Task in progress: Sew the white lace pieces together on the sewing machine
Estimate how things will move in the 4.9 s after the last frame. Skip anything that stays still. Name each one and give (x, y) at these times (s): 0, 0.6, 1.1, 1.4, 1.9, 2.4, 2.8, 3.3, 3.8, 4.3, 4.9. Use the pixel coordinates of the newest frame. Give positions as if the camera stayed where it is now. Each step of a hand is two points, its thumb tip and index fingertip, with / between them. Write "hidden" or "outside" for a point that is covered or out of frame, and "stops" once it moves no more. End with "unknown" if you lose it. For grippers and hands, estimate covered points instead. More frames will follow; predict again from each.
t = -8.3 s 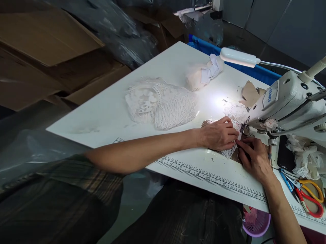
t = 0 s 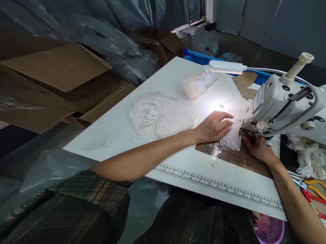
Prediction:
left hand: (230, 128)/(231, 125) (229, 127)/(230, 126) (234, 129)/(235, 124) (236, 133)/(237, 132) (231, 147)/(231, 144) (237, 147)/(236, 142) (236, 139)/(237, 140) (234, 144)/(232, 146) stops
right hand: (243, 137)/(241, 136) (243, 136)/(244, 133) (245, 135)/(244, 133) (254, 138)/(255, 140) (253, 146)/(250, 146) (241, 146)/(238, 146) (241, 152)/(233, 144) (245, 151)/(237, 143) (245, 149)/(237, 140) (243, 140)/(247, 134) (240, 137)/(245, 140)

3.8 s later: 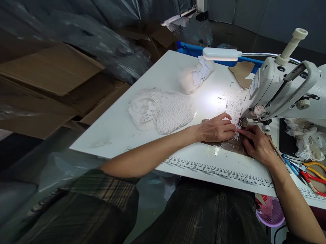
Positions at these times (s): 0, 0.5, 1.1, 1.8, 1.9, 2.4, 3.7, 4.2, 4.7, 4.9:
left hand: (233, 133)/(230, 136) (235, 134)/(232, 135) (234, 134)/(231, 136) (235, 133)/(231, 136) (234, 133)/(231, 136) (234, 133)/(231, 136) (235, 134)/(233, 135) (236, 129)/(236, 129) (234, 134)/(234, 135) (234, 134)/(233, 136)
right hand: (244, 137)/(237, 130) (243, 129)/(246, 123) (239, 126)/(244, 129) (240, 126)/(243, 129) (240, 126)/(243, 129) (240, 126)/(243, 129) (249, 133)/(243, 128) (246, 140)/(236, 135) (242, 146)/(231, 139) (242, 146)/(231, 139)

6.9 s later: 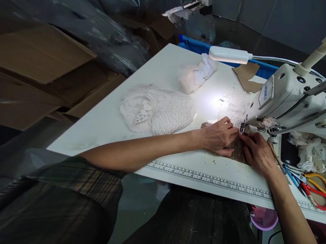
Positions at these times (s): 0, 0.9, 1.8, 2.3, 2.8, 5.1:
white lace piece: (235, 113) (234, 110) (233, 109) (225, 123) (221, 126) (224, 121)
left hand: (234, 150)/(233, 137) (235, 150)/(234, 131) (239, 144)/(237, 122) (222, 116)/(225, 118) (222, 111)/(226, 113) (216, 105)/(210, 114)
right hand: (246, 144)/(238, 135) (254, 138)/(249, 136) (258, 135)/(256, 135) unknown

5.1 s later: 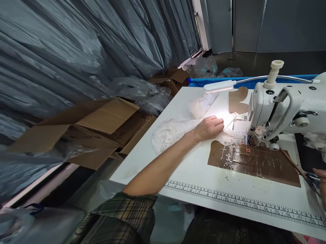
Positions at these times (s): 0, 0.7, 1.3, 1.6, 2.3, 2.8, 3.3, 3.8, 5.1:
white lace piece: (230, 136) (237, 135) (228, 144) stops
blue-handled thread snips: (314, 178) (314, 178) (314, 178) (314, 178) outside outside (279, 176) (251, 139) (249, 136)
left hand: (220, 123)/(216, 131) (240, 135)/(248, 125) (241, 142)/(243, 136) (242, 144)/(242, 141) (240, 145)/(246, 137) (240, 145)/(246, 136) (241, 145)/(246, 132) (241, 145)/(246, 132) (239, 144)/(245, 126)
right hand: (316, 181)/(309, 172) (296, 173)/(289, 160) outside outside outside outside (284, 177)/(288, 172) (250, 141)/(250, 149) (240, 138)/(247, 148)

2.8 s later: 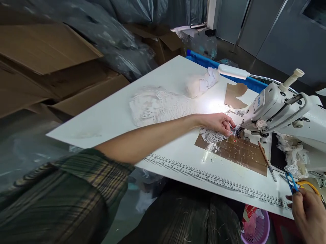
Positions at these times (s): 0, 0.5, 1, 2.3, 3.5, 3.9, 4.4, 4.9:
white lace piece: (216, 131) (216, 133) (217, 133) (216, 133) (237, 114) stops
blue-handled thread snips: (292, 184) (258, 164) (241, 132) (238, 130) (254, 165) stops
left hand: (230, 136)/(236, 130) (231, 135)/(236, 127) (231, 135)/(236, 126) (229, 135)/(236, 121) (232, 131)/(233, 134) (232, 135)/(234, 139) stops
right hand: (293, 190)/(290, 195) (262, 166)/(263, 164) (241, 134)/(236, 142) (232, 130)/(232, 141) (240, 136)/(242, 133) (239, 136)/(241, 135) stops

